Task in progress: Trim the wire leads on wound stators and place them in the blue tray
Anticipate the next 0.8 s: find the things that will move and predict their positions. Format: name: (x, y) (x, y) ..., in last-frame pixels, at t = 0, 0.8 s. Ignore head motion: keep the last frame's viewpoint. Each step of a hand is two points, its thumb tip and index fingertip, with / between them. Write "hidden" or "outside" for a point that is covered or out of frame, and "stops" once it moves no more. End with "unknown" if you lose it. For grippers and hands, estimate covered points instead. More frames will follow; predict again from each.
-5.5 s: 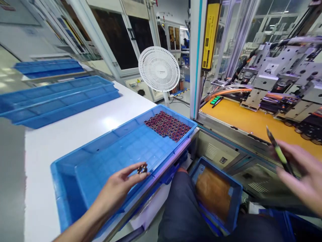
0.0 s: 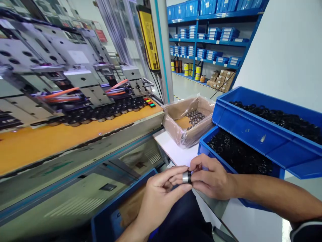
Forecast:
bare silver stator core: (185, 177) (180, 182)
black plastic stator end cap: (190, 177) (185, 182)
left hand: (191, 186)/(189, 169) (187, 193)/(183, 173)
right hand: (191, 181)/(191, 183) (188, 186)/(183, 178)

